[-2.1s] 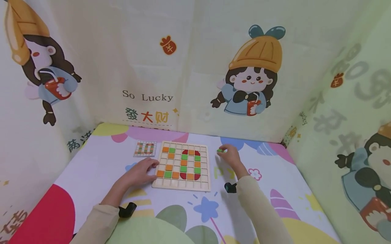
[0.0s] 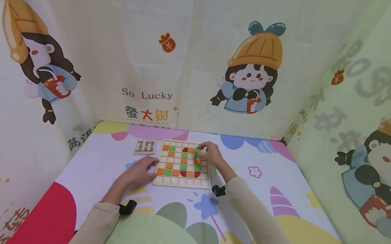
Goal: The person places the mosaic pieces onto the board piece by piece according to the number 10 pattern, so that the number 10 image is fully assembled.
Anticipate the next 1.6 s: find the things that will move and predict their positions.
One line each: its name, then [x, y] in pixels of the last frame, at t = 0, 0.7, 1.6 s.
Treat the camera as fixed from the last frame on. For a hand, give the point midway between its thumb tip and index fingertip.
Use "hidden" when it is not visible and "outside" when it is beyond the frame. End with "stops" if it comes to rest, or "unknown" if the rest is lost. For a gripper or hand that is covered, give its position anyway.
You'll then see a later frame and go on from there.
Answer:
green square mosaic tile: [197, 150] [178, 157] [169, 160]
right hand: [197, 153] [176, 159] [168, 161]

